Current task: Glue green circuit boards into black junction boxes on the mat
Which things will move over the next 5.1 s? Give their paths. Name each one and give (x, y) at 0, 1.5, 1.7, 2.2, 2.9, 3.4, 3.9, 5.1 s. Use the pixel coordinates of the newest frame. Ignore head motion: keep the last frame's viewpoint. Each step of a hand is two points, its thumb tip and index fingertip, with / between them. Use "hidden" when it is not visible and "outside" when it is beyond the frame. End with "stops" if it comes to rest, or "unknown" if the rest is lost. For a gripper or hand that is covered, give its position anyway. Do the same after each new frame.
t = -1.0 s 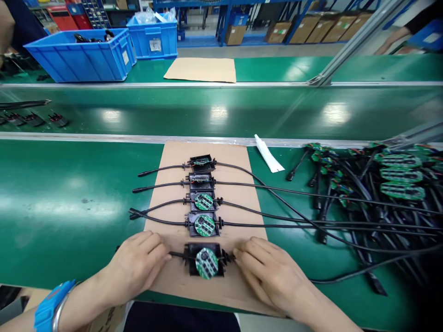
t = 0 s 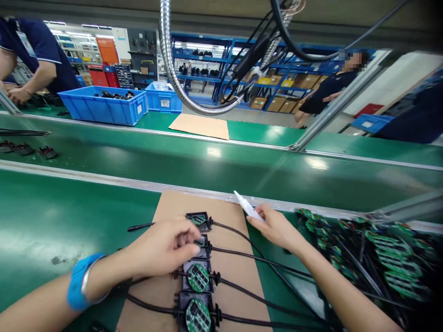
white glue tube: (249, 208) (201, 191) (196, 191) (197, 195) (204, 196) (211, 196) (198, 212) (204, 215)
left hand: (198, 244)/(201, 238) (196, 254)/(203, 234) (193, 255)/(203, 236) (192, 256)/(202, 236) (192, 258)/(202, 238) (191, 278)/(204, 250) (187, 311)/(199, 268) (184, 305)/(195, 268)
right hand: (246, 216)/(251, 216) (206, 172)/(207, 188) (200, 171)/(202, 188) (201, 177)/(205, 195) (206, 180)/(212, 197) (216, 179)/(217, 195) (204, 196)/(205, 215) (209, 201)/(213, 219)

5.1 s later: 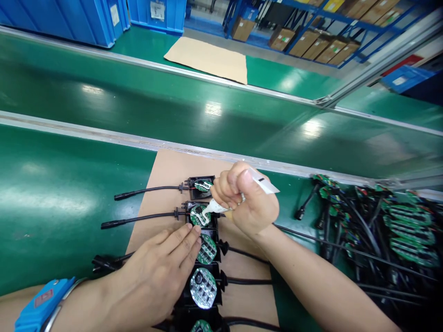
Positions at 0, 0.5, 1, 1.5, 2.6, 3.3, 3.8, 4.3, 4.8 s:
white glue tube: (239, 196) (283, 231) (230, 241) (256, 254) (230, 329) outside (260, 331) hidden outside
left hand: (188, 277)/(202, 241) (191, 300)/(207, 268) (190, 308)/(206, 280) (188, 305)/(205, 278) outside/(200, 329) outside/(200, 326) outside/(199, 328) outside outside
right hand: (244, 170)/(242, 196) (311, 193)/(289, 228) (238, 216)/(236, 241) (264, 226)/(258, 252) (247, 296)/(239, 317) (280, 297)/(273, 324) (281, 307)/(270, 325) unknown

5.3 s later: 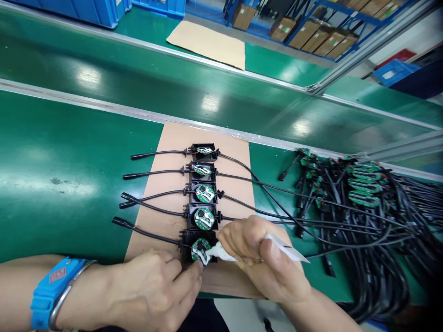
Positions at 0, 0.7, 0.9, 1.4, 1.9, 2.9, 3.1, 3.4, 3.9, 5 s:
white glue tube: (255, 253) (289, 282) (282, 294) (239, 198) (281, 143) (279, 150) stops
left hand: (182, 296)/(202, 281) (184, 304)/(204, 291) outside (280, 218)/(259, 199) (180, 227)/(185, 222) (181, 256)/(185, 257) (178, 253)/(184, 252) (178, 249)/(183, 251) (181, 247)/(187, 249) (180, 262)/(195, 245)
right hand: (272, 241)/(261, 259) outside/(324, 313) unknown

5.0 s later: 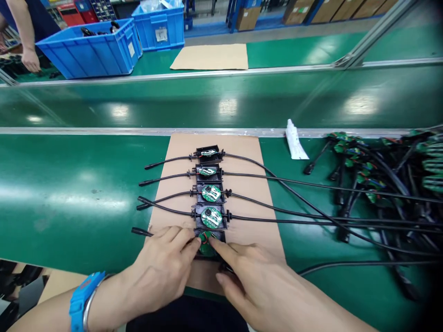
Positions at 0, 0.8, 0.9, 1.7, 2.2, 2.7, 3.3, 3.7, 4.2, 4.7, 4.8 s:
left hand: (188, 256)/(203, 242) (201, 265)/(219, 252) (203, 266)/(220, 252) (207, 273)/(223, 248) (202, 272)/(225, 249) (203, 268)/(225, 244) (190, 215)/(196, 216) (193, 210)/(201, 210) (191, 212)/(196, 218) (186, 223)/(200, 208) (186, 229)/(201, 210)
right hand: (228, 271)/(212, 242) (237, 250)/(239, 263) (237, 249)/(238, 262) (242, 251)/(237, 257) (238, 244)/(233, 257) (240, 238)/(228, 240) (253, 234)/(237, 235) (234, 224)/(225, 223) (225, 226)/(209, 213) stops

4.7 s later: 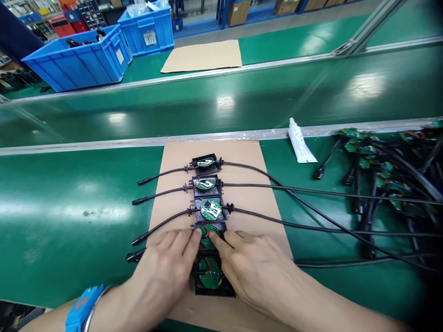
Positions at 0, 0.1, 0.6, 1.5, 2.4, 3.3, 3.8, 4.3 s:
black junction box with cabled green board: (210, 236) (209, 233) (213, 237) (215, 234) (211, 246) stops
left hand: (183, 247)/(198, 228) (184, 254)/(199, 231) (204, 259)/(218, 252) (209, 255)/(224, 239) (183, 220)/(194, 213) (188, 210)/(189, 217) (187, 213)/(191, 220) (186, 217)/(194, 219)
right hand: (226, 252)/(210, 234) (224, 251)/(209, 233) (247, 255)/(239, 254) (244, 241)/(236, 248) (240, 216)/(232, 212) (228, 219)/(213, 210) (223, 229)/(211, 213) (224, 229)/(213, 219)

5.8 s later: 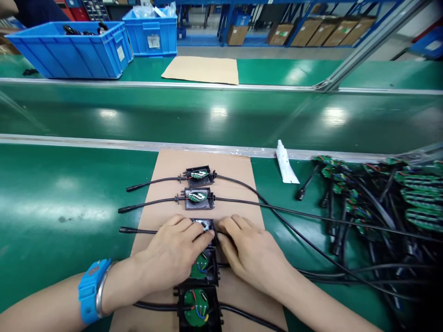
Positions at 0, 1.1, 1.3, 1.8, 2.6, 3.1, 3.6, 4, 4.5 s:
black junction box with cabled green board: (198, 198) (196, 198) (197, 198) (198, 197) (200, 193) (200, 197) (198, 203) (199, 204) (203, 207)
left hand: (193, 246)/(213, 234) (175, 214)/(180, 210) (175, 198)/(176, 196) (187, 193)/(186, 191) (186, 194)/(189, 191) (185, 197)/(190, 195) (181, 198)/(183, 203) (176, 207)/(183, 207) (193, 214)/(199, 211)
right hand: (224, 233)/(221, 236) (216, 212)/(205, 203) (229, 201)/(219, 193) (217, 206)/(214, 212) (215, 198)/(207, 203) (212, 206)/(206, 208) (208, 217)/(200, 210) (209, 216)/(202, 214) (225, 221)/(217, 213)

